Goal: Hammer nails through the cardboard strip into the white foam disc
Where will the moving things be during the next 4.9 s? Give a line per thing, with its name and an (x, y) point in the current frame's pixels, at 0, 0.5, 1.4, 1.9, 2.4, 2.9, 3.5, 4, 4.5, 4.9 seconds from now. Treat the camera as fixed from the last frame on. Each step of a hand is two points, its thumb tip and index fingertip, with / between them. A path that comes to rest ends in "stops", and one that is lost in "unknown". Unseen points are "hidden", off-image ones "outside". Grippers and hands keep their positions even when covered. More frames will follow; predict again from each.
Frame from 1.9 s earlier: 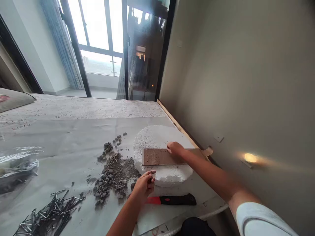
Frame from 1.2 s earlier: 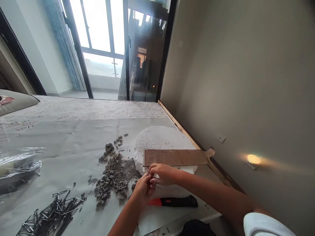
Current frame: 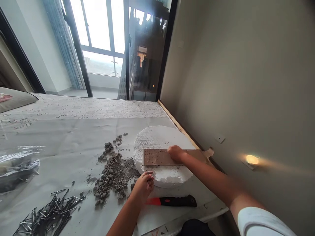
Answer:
left hand: (153, 175)/(151, 172) (153, 176)/(151, 173) (151, 175)/(151, 176) (152, 178)/(153, 170) (151, 177)/(150, 177) (151, 177)/(148, 179) (151, 176)/(149, 177) (153, 176)/(153, 175) (151, 176)/(150, 176) (151, 175)/(150, 176)
right hand: (172, 154)/(171, 155) (170, 152)/(170, 152) (154, 168)/(152, 167) (167, 152)/(167, 154) (168, 153)/(167, 154) (168, 153)/(166, 153) (167, 150)/(165, 150) (152, 181)/(151, 182) (165, 152)/(165, 154) (165, 151)/(164, 151)

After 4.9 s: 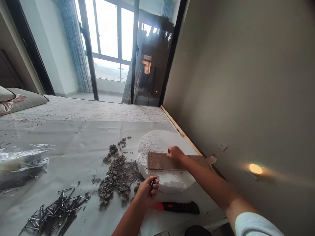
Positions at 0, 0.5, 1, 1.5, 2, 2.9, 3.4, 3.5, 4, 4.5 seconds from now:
right hand: (169, 154)/(169, 154) (163, 161)/(161, 163) (162, 160)/(162, 162) (168, 157)/(167, 158) (166, 155)/(167, 156) (162, 158)/(161, 159) (167, 156)/(165, 157) (167, 153)/(166, 154) stops

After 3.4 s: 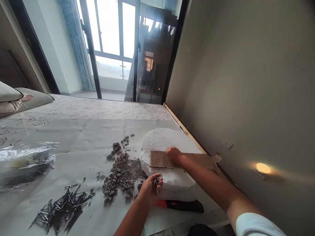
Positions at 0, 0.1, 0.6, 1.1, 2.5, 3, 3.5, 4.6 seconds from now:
right hand: (170, 154)/(168, 155) (170, 151)/(169, 152) (169, 151)/(169, 152) (169, 149)/(168, 151) outside/(141, 214) outside/(136, 216) outside outside

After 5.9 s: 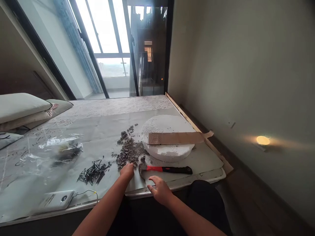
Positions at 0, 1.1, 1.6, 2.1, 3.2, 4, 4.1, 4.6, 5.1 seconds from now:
red and black claw hammer: (164, 169) (164, 169) (164, 169) (165, 170) (157, 171) (167, 140) (167, 140) (168, 140) (170, 139)
single steel nail: hidden hidden hidden (132, 164) (120, 153) hidden hidden hidden hidden
left hand: (131, 170)/(134, 168) (128, 175)/(127, 175) (130, 172)/(129, 172) (136, 162)/(132, 161) (122, 152)/(122, 154) (163, 131)/(162, 132) stops
right hand: (149, 186)/(148, 180) (153, 191)/(152, 192) (154, 189)/(154, 191) (170, 174)/(167, 171) (166, 189)/(166, 187) (169, 150)/(171, 150) (169, 149)/(170, 150) (170, 150)/(171, 150) (170, 147)/(171, 147)

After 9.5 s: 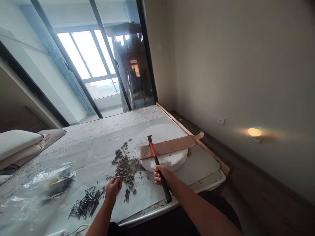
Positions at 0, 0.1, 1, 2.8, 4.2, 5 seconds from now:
red and black claw hammer: (157, 161) (156, 163) (162, 160) (154, 152) (161, 151) (161, 155)
left hand: (120, 179)/(121, 178) (123, 186)/(123, 186) (126, 196)/(125, 195) (155, 143)/(155, 144) stops
right hand: (155, 171)/(157, 171) (155, 172)/(158, 172) (159, 162)/(160, 170) (155, 171)/(157, 170) (163, 167)/(166, 168) (163, 169)/(165, 169)

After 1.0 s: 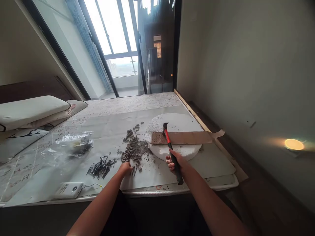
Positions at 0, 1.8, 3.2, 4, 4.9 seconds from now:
red and black claw hammer: (171, 148) (165, 139) (174, 139) (172, 143) (174, 140)
left hand: (131, 170)/(130, 169) (165, 129)/(165, 130) (166, 131)/(166, 131) stops
right hand: (168, 149)/(168, 157) (164, 157)/(166, 157) (173, 156)/(175, 157) stops

